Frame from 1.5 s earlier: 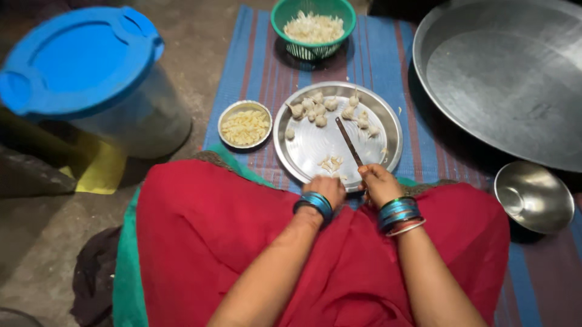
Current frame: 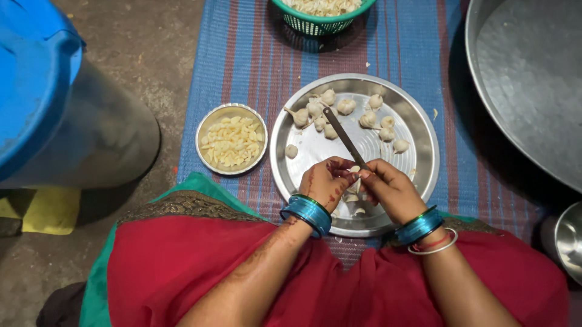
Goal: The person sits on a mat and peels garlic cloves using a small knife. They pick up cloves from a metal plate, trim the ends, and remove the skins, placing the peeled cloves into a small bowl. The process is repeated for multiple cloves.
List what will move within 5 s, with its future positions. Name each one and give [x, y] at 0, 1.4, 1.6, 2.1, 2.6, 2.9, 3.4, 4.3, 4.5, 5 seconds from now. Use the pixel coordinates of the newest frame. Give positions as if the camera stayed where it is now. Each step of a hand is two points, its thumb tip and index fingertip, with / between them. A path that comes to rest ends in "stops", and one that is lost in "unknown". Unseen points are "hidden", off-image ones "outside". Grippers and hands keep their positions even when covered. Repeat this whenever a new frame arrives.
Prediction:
small knife with orange handle: [358, 160] [361, 162] [361, 162] [363, 159] [369, 158] [370, 157] [369, 157] [382, 160] [392, 163] [391, 165]
left hand: [354, 177]/[351, 168] [354, 175]/[356, 166] [353, 175]/[355, 166] [354, 170]/[354, 163] [353, 174]/[358, 159] [354, 176]/[361, 161] [355, 172]/[359, 159] stops
right hand: [364, 175]/[359, 178] [363, 171]/[368, 184] [360, 170]/[372, 184] [361, 167]/[380, 186] [367, 167]/[377, 173] [367, 168]/[380, 178] [367, 166]/[379, 181] [386, 158]/[367, 166] [404, 151]/[376, 163] [403, 156]/[373, 165]

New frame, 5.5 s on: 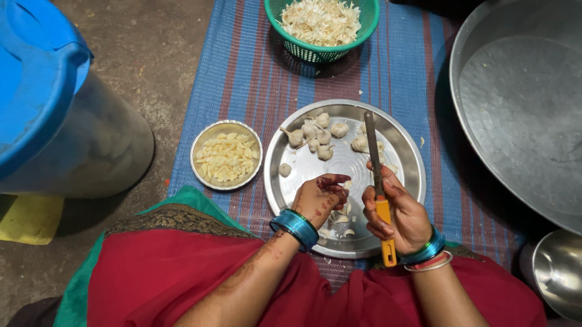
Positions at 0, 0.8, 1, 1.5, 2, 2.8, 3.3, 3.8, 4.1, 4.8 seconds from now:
small knife with orange handle: [378, 186] [376, 187] [375, 188] [359, 180] [363, 182] [367, 184] [367, 188] [372, 184] [369, 183] [365, 181]
garlic clove: [346, 185] [348, 185] [348, 185] [352, 187] [357, 191] [358, 191] [354, 184] [347, 177] [359, 189] [358, 190]
left hand: [343, 195]/[349, 179] [341, 197]/[349, 180] [341, 197]/[349, 180] [347, 193]/[353, 181] [351, 196]/[356, 185] [354, 199]/[358, 187] [348, 191]/[356, 181] [343, 184]/[352, 170] [347, 192]/[359, 187] [348, 191]/[359, 189]
right hand: [391, 182]/[369, 166] [389, 186]/[368, 178] [385, 185]/[365, 180] [361, 191]/[361, 206] [365, 191]/[356, 205] [366, 191]/[365, 202] [365, 196]/[357, 200] [373, 189]/[366, 205] [366, 189]/[358, 196] [366, 190]/[351, 189]

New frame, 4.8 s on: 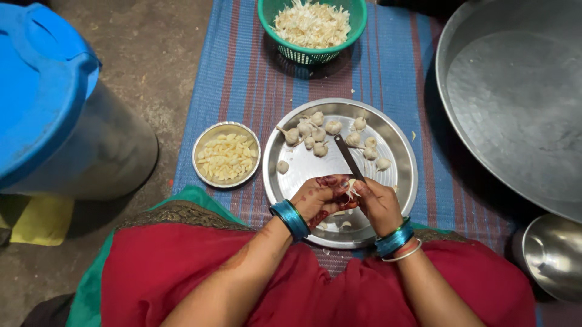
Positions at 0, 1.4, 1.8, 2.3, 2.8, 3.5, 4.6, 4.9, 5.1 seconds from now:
small knife with orange handle: [358, 175] [372, 187] [388, 192] [400, 175] [359, 183] [357, 176] [352, 175] [356, 177] [365, 171]
garlic clove: [352, 183] [346, 190] [345, 187] [343, 184] [342, 181] [336, 177] [342, 182] [347, 186] [337, 180]
left hand: [342, 185]/[353, 183] [337, 193]/[345, 185] [338, 189]/[343, 176] [331, 182]/[335, 178] [334, 183]/[340, 176] [327, 177]/[334, 176] [329, 177]/[337, 184] [341, 187]/[348, 185] [335, 183]/[341, 175]
right hand: [359, 183]/[345, 184] [358, 192]/[358, 195] [387, 172]/[386, 178] [388, 170]/[386, 170] [346, 186]/[345, 186] [347, 186]/[345, 187] [353, 182]/[356, 197] [355, 184]/[355, 193] [363, 178]/[366, 193]

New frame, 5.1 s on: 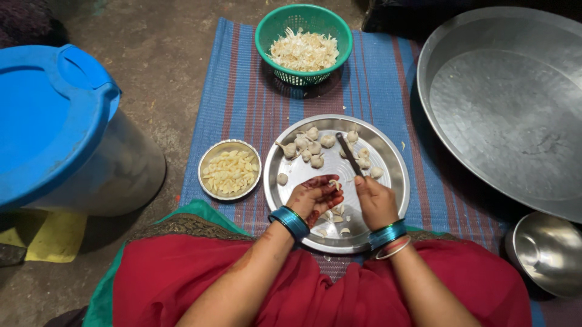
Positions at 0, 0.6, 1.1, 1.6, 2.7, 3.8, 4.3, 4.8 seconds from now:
small knife with orange handle: [358, 173] [361, 190] [362, 190] [357, 191] [343, 192] [339, 181] [339, 186] [347, 183]
garlic clove: hidden hidden hidden [344, 197] [336, 198] [336, 190] [329, 181] [335, 190]
left hand: [332, 186]/[338, 179] [248, 161]/[244, 153] [339, 221]/[340, 213] [345, 204]/[347, 193] [338, 201]/[338, 194] [330, 195]/[337, 188] [320, 186]/[328, 180] [331, 194]/[337, 185]
right hand: [357, 179]/[361, 194] [358, 197]/[363, 198] [361, 198]/[360, 200] [360, 199]/[360, 207] [342, 198]/[353, 208] [343, 188]/[342, 199] [343, 193]/[345, 208] [342, 195]/[344, 195]

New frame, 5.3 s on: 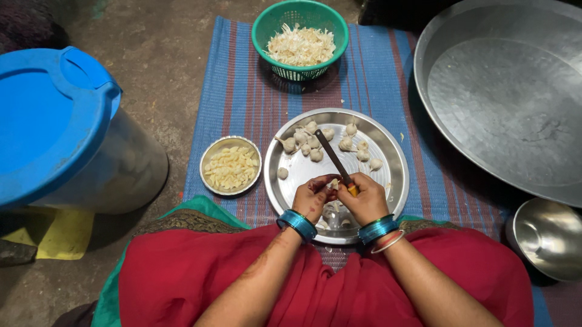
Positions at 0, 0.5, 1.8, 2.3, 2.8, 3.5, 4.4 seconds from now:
small knife with orange handle: [344, 174] [338, 176] [341, 176] [330, 194] [350, 167] [350, 167] [346, 169]
garlic clove: [334, 183] [332, 180] [335, 183] [324, 174] [332, 180] [335, 177] [328, 176]
left hand: [329, 187]/[333, 177] [326, 183]/[329, 176] [328, 183]/[338, 180] [322, 177]/[325, 168] [328, 180]/[333, 176] [330, 180]/[336, 174] [323, 176]/[331, 173]
right hand: [341, 188]/[344, 185] [336, 188]/[341, 181] [342, 184]/[347, 189] [334, 196]/[345, 203] [340, 183]/[341, 182] stops

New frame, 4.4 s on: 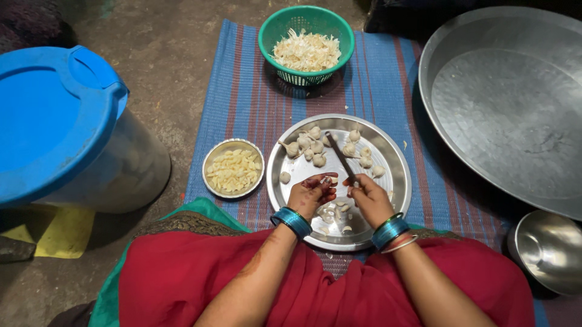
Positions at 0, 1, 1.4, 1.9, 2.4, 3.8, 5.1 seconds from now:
right hand: [349, 188]/[346, 186] [349, 182]/[349, 198] [346, 184]/[345, 195] [346, 182]/[344, 193] [346, 184]/[346, 200] [344, 188]/[348, 195] [350, 183]/[358, 197]

